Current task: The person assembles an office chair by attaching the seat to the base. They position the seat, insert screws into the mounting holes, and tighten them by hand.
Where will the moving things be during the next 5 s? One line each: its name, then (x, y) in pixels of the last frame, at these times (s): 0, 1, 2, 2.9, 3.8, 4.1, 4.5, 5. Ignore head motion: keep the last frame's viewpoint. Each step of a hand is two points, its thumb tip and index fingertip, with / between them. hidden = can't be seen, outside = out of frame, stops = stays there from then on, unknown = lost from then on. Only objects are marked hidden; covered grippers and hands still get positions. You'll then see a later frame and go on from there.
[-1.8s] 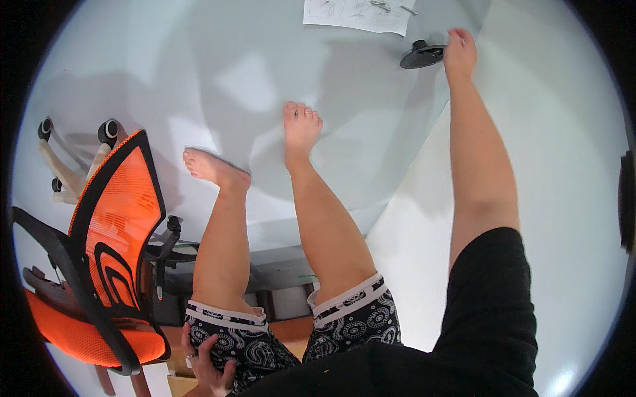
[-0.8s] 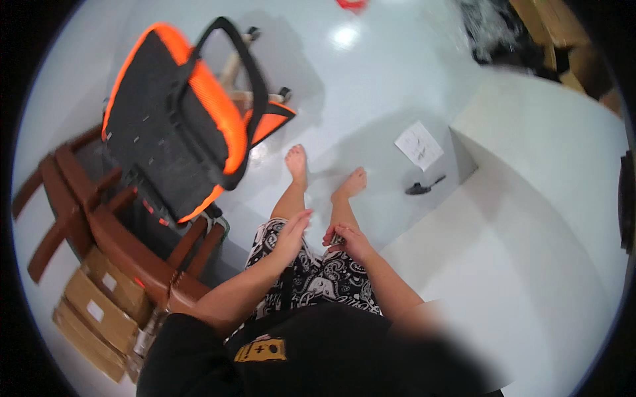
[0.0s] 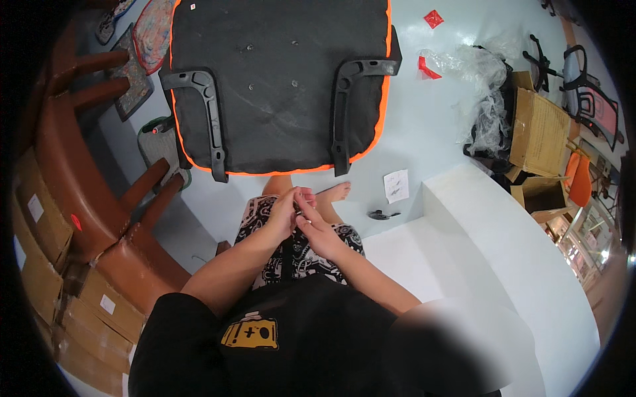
bunch of silver screws: hidden (305, 198) hidden (321, 149) (242, 78) (232, 74) (258, 95) (258, 95)
left hand: (296, 190)/(308, 192) (311, 198)/(311, 191) (325, 158)/(328, 133) (292, 137)/(294, 130) (206, 72)/(200, 69) (196, 80)/(188, 69) (236, 208)/(229, 197) (278, 252)/(294, 255)
right hand: (298, 219)/(298, 196) (335, 212)/(333, 204) (357, 160)/(352, 158) (320, 175)/(312, 151) (347, 255)/(346, 254) (338, 260)/(338, 260) (356, 258)/(361, 252) (399, 248)/(397, 247)

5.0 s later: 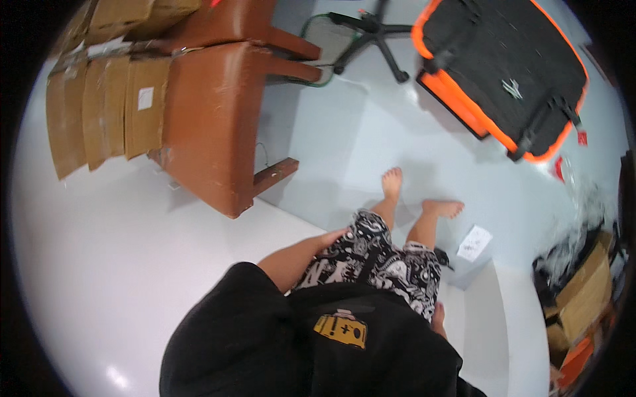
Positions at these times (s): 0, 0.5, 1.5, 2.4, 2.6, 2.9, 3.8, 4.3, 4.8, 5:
left hand: (357, 229)/(365, 244) (338, 254)/(345, 263) (338, 246)/(347, 246) (353, 238)/(360, 239) (359, 236)/(365, 237) (356, 232)/(363, 231) (300, 217)/(309, 212) (266, 210)/(277, 203) (192, 48)/(199, 50) (199, 17)/(203, 18)
right hand: (440, 307)/(437, 306) (449, 308)/(444, 304) (430, 180)/(433, 178) (428, 178)/(430, 176) (435, 182)/(438, 179) (436, 188)/(438, 185) (459, 270)/(458, 265) (478, 244)/(474, 240) (485, 202)/(480, 199) (460, 266)/(458, 266)

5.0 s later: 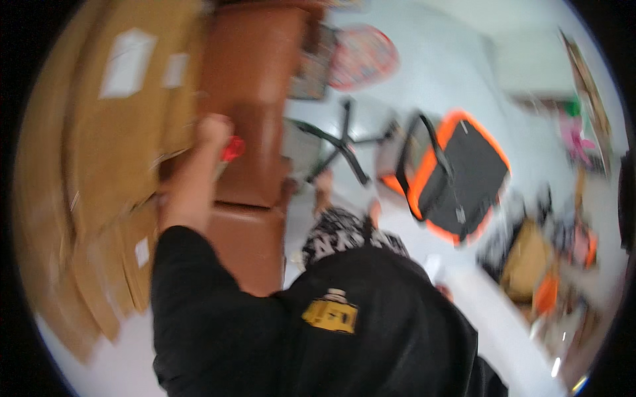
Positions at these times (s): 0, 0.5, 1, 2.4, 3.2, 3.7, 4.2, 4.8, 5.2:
silver screw: hidden hidden hidden hidden (446, 228) (443, 241) (444, 247) (434, 246) (428, 246)
silver hex key: hidden hidden hidden hidden (435, 281) (444, 251) (441, 252) (438, 253) (435, 253)
left hand: (221, 128)/(221, 127) (189, 118)/(183, 123) (306, 182)/(309, 175) (403, 251)/(402, 245) (444, 229)/(448, 223) (441, 241)/(440, 244) (443, 246)/(442, 249) (435, 246)/(433, 247) (429, 247)/(421, 244)
right hand: (436, 283)/(433, 283) (425, 327)/(422, 327) (393, 301)/(391, 298) (379, 318)/(375, 316) (439, 276)/(436, 275) (443, 251)/(444, 249) (446, 254)/(448, 252) (437, 255)/(438, 252) (431, 255)/(433, 247)

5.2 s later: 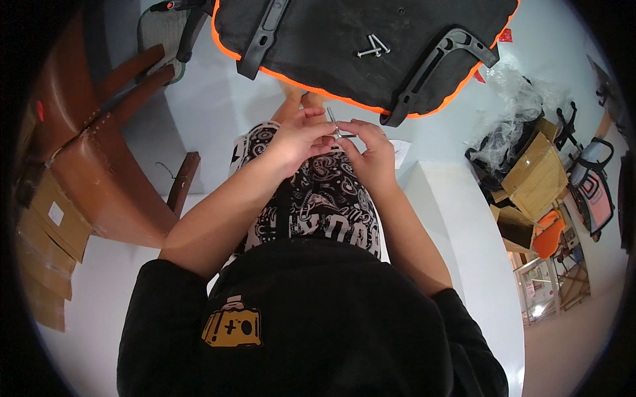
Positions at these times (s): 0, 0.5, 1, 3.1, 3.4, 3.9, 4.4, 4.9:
black and orange chair seat: (358, 45) (358, 45) (358, 45) (296, 57) (295, 58) (301, 54) (306, 43) (302, 38)
black plastic armrest: (434, 60) (434, 60) (434, 60) (349, 51) (344, 51) (347, 48) (346, 53) (343, 54)
silver screw: (333, 121) (334, 135) (364, 143) outside (387, 2) outside outside (393, 4)
silver hex key: (348, 137) (352, 154) (376, 159) hidden hidden hidden hidden hidden
left hand: (333, 123)/(326, 115) (327, 141)/(321, 115) (332, 125)/(300, 100) (329, 111)/(307, 101) (323, 106)/(314, 100) (325, 107)/(315, 99) (299, 94)/(309, 99) (292, 91)/(290, 92)
right hand: (341, 141)/(342, 125) (342, 153)/(341, 137) (366, 160)/(368, 147) (382, 14)/(395, 4) (376, 14)/(390, 3) (385, 15)/(397, 3) (387, 15)/(400, 4) (385, 22)/(396, 11)

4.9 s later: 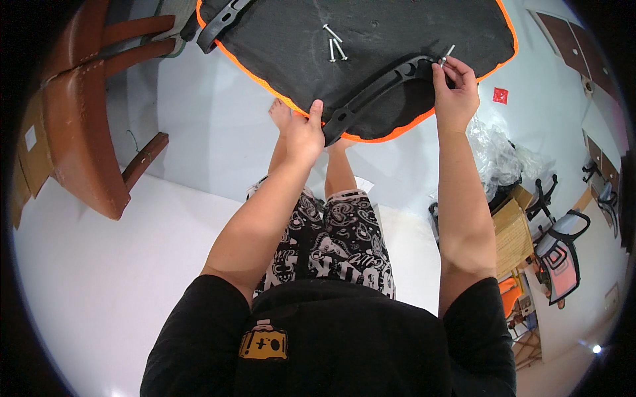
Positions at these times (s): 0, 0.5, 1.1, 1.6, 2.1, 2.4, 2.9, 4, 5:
black and orange chair seat: (360, 52) (361, 58) (352, 64) (357, 75) (331, 89) (312, 85) (297, 72) (361, 50) (360, 36)
black plastic armrest: (388, 81) (392, 83) (392, 87) (387, 92) (374, 92) (363, 99) (354, 100) (375, 70) (395, 67)
silver screw: (446, 55) (472, 66) (389, 153) hidden hidden hidden hidden (337, 101) (348, 97)
silver hex key: hidden hidden (377, 169) hidden hidden hidden hidden (357, 107) hidden
left hand: (321, 100)/(312, 104) (318, 106)/(315, 105) (323, 120)/(329, 118) (331, 122)/(334, 127) (319, 118)/(331, 131) (321, 114)/(328, 121) (329, 124)/(327, 112) (331, 108)/(332, 101) (350, 104)/(351, 94)
right hand: (434, 66)/(446, 61) (459, 78)/(470, 73) (396, 146)/(389, 147) (388, 121)/(370, 107) (383, 119)/(364, 104) (381, 122)/(365, 110) (375, 133)/(370, 129) (346, 109)/(348, 102) (353, 100)/(359, 95)

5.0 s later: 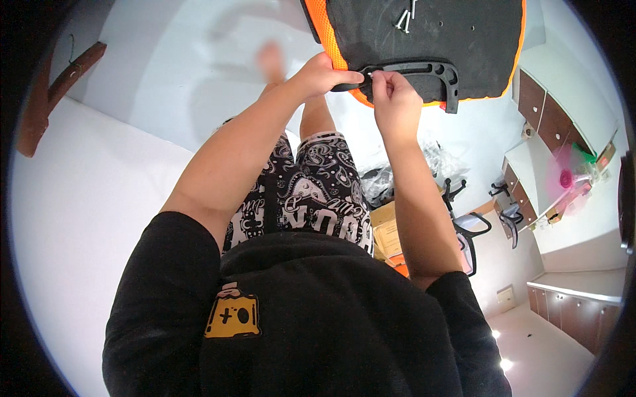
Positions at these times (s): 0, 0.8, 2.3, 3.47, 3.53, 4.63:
silver hex key: hidden (362, 87) (377, 85) (368, 97) (366, 92) (384, 88)
left hand: (362, 78)/(361, 67) (331, 45)/(334, 68) (344, 62)/(353, 63) (300, 34)/(350, 48) (299, 36)/(347, 49) (295, 36)/(347, 47)
right hand: (374, 79)/(378, 76) (354, 100)/(379, 84) (368, 85)/(376, 101) (354, 114)/(367, 111) (350, 106)/(370, 104) (389, 97)/(397, 89)

